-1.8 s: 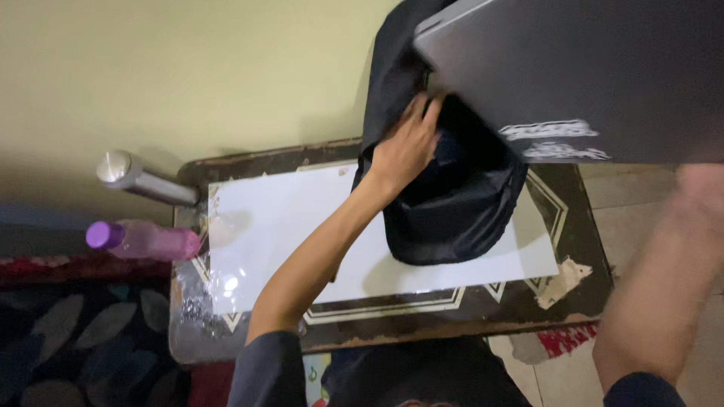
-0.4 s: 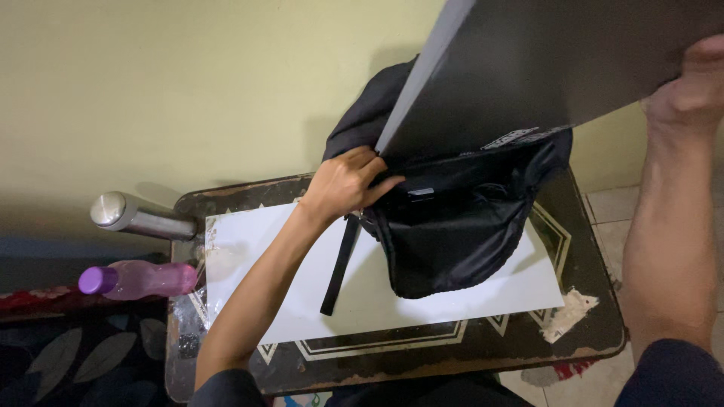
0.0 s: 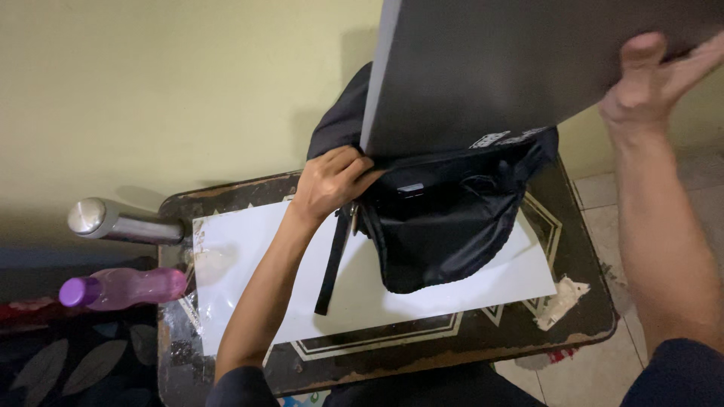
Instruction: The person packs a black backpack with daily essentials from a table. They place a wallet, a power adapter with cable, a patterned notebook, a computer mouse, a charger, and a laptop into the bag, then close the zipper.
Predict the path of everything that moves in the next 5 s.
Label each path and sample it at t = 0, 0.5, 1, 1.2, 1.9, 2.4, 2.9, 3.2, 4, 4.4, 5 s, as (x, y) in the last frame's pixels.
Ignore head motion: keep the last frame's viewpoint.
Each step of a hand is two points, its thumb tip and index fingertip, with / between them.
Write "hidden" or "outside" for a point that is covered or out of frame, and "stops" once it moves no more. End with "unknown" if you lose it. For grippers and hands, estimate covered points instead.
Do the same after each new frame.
silver laptop: (520, 62) (487, 80) (481, 106) (480, 109) (465, 94) (472, 98) (478, 98) (477, 103) (470, 140) (472, 130) (472, 123)
black backpack: (436, 203) (431, 204) (431, 205) (431, 205) (438, 196) (443, 190) (444, 189) (445, 187) (449, 191) (457, 189) (458, 183)
left hand: (381, 170)/(367, 164) (382, 167)/(370, 167) (390, 138)/(326, 94) (418, 117)/(395, 87) (399, 94)/(374, 75) (404, 108)/(379, 79) (415, 111)/(383, 72) (412, 112)/(378, 63) (412, 156)/(381, 120) (415, 142)/(383, 101) (411, 135)/(380, 96)
right hand: (629, 54)/(716, 8) (540, 98)/(603, 68) (533, 123)/(582, 104) (530, 126)/(585, 103) (484, 164)/(484, 162) (502, 146)/(504, 156) (487, 151)/(503, 149) (479, 160)/(491, 153) (410, 240)/(416, 218) (410, 241)/(415, 223) (435, 227)/(434, 227)

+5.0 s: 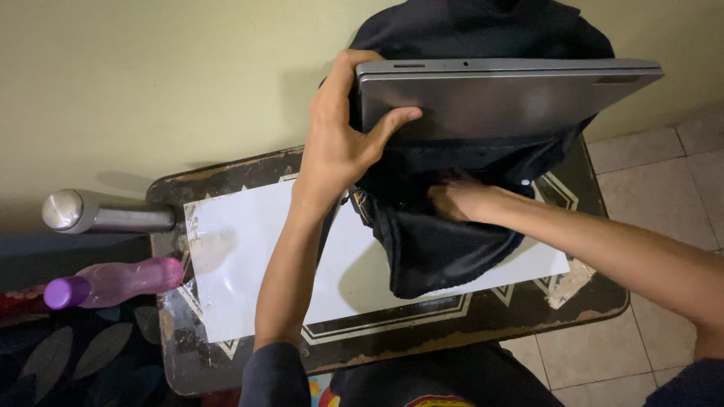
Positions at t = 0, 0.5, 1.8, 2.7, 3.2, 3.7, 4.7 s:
silver laptop: (498, 99) (493, 102) (480, 109) (471, 108) (471, 108) (408, 111) hidden
black backpack: (464, 158) (463, 162) (477, 169) (475, 172) (516, 164) (477, 163) (493, 143)
left hand: (420, 112)/(383, 66) (418, 113)/(379, 70) (340, 54)/(340, 41) (424, 50)/(424, 15) (397, 49)/(419, 11) (358, 39)/(368, 4) (374, 108)/(386, 67)
right hand: (438, 204)/(437, 203) (454, 222)/(454, 213) (465, 154)/(521, 83) (533, 67)/(561, 44) (664, 31)/(610, 23) (415, 136)/(427, 68) (440, 83)/(447, 37)

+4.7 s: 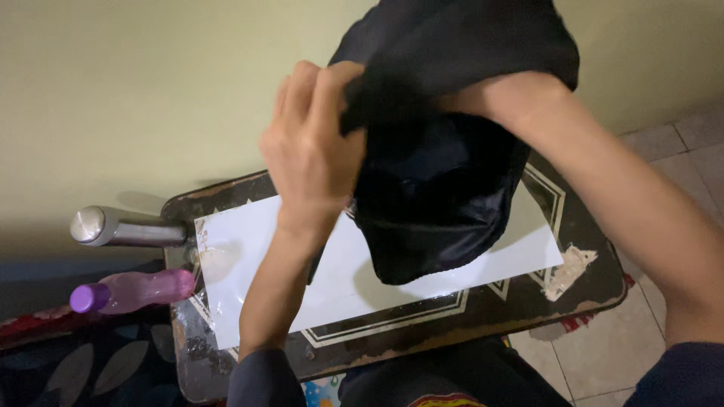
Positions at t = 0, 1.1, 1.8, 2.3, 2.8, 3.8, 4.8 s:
black backpack: (452, 136) (449, 129) (451, 132) (442, 124) (438, 123) (446, 126) (447, 136)
left hand: (355, 116)/(358, 79) (520, 135)/(521, 135) (378, 129)/(388, 96) (477, 156)/(476, 136) (495, 134)/(512, 119) (393, 143)/(396, 125) (382, 193)/(376, 183)
right hand: (422, 93)/(425, 52) (500, 105)/(503, 58) (457, 111)/(453, 76) (484, 106)/(470, 60) (484, 101)/(488, 53) (485, 99)/(484, 64) (490, 104)/(512, 100)

